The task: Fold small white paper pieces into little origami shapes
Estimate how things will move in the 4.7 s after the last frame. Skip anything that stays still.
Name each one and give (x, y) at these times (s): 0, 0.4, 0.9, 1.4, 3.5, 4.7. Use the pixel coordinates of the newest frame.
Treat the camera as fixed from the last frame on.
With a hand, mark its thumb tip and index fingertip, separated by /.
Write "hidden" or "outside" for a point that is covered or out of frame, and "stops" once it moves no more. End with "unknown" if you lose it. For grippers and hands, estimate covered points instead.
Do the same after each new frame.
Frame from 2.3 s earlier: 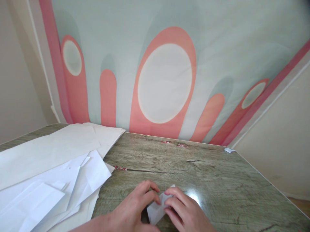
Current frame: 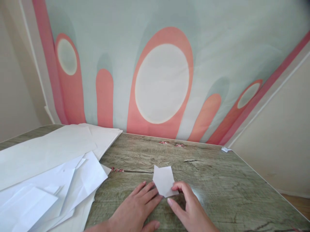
small white folded paper: (164, 181) (165, 180) (161, 195) (167, 201) (162, 200) (158, 206)
left hand: (157, 229)/(168, 199) (153, 217)/(161, 192) (152, 216)/(160, 188) (159, 204)/(163, 193) (157, 214)/(163, 215) (158, 202)/(155, 180)
right hand: (174, 199)/(174, 192) (175, 199)/(172, 180) (166, 208)/(159, 209) (171, 202)/(174, 184) (167, 211)/(161, 213) (170, 210)/(158, 203)

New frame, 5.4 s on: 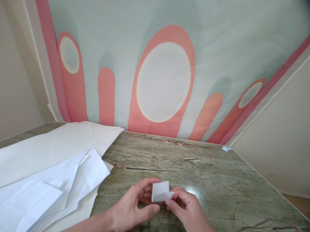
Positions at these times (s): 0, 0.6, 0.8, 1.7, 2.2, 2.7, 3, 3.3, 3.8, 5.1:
small white folded paper: (161, 192) (160, 198) (159, 202) (159, 199) (160, 193) (162, 190) (164, 191) (164, 194) (163, 193) (164, 190)
left hand: (161, 208)/(162, 185) (162, 207)/(162, 190) (159, 212)/(161, 195) (158, 207)/(161, 199) (160, 202)/(157, 195) (159, 195)/(161, 192) (153, 201)/(159, 182) (155, 206)/(158, 211) unknown
right hand: (166, 202)/(168, 209) (166, 200)/(169, 209) (165, 205)/(171, 215) (163, 207)/(169, 215) (166, 200)/(168, 208) (171, 195)/(173, 194) (172, 200)/(167, 203) (168, 206)/(166, 211) (163, 206)/(161, 208) (170, 209)/(161, 203)

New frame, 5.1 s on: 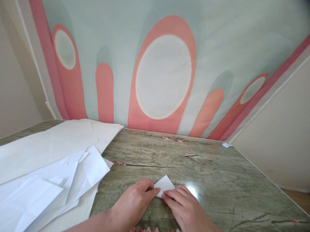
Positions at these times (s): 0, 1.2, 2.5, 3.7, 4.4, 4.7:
left hand: (152, 196)/(161, 195) (154, 188)/(158, 190) outside/(162, 193) (155, 194)/(161, 193) (156, 188)/(156, 192) (155, 188)/(156, 192)
right hand: (170, 204)/(161, 199) (172, 210)/(161, 200) (176, 212)/(163, 200) (171, 211)/(161, 203) (176, 207)/(162, 205) (175, 207)/(161, 204)

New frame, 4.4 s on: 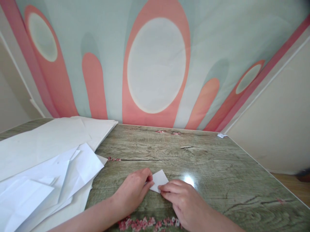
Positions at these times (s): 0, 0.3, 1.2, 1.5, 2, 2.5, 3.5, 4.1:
left hand: (151, 181)/(151, 185) (150, 181)/(152, 184) (151, 179)/(152, 184) (151, 180)/(153, 184) (151, 180)/(153, 184) (151, 180)/(153, 183) (151, 187)/(154, 183) (153, 203)/(156, 187)
right hand: (171, 197)/(157, 197) (170, 198)/(157, 196) (163, 201)/(157, 191) (163, 201)/(157, 192) (163, 202)/(157, 191) (162, 202)/(157, 191) (159, 204)/(155, 192) (159, 203)/(155, 191)

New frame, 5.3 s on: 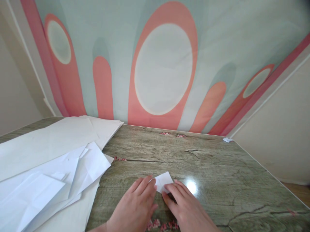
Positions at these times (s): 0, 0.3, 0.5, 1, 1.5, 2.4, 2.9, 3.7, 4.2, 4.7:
small white folded paper: (163, 182) (162, 183) (163, 183) (163, 186) (163, 190) (164, 188) (163, 188) stops
left hand: (157, 202)/(158, 188) (160, 209)/(161, 191) (159, 210)/(161, 191) (153, 212)/(163, 196) (156, 218)/(163, 197) (157, 217)/(164, 201) (152, 218)/(165, 203) (164, 228)/(170, 200) stops
right hand: (166, 204)/(161, 196) (171, 194)/(165, 189) (174, 189)/(168, 185) (173, 196)/(169, 197) (171, 199)/(172, 205) (171, 188)/(172, 194) (171, 189)/(172, 195) (172, 188)/(172, 194) stops

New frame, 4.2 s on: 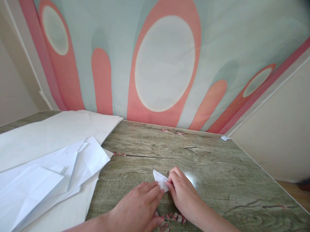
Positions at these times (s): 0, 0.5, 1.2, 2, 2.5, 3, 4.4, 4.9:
left hand: (163, 221)/(167, 194) (163, 221)/(168, 194) (160, 221)/(169, 190) (167, 220)/(166, 193) (167, 221)/(167, 194) (167, 223)/(166, 193) (157, 197)/(165, 189) (157, 187)/(160, 187)
right hand: (170, 182)/(170, 187) (171, 182)/(170, 187) (170, 181)/(169, 184) (175, 203)/(168, 192) (186, 194)/(176, 185) (172, 200)/(166, 189) (171, 198)/(164, 187) (164, 192)/(164, 191)

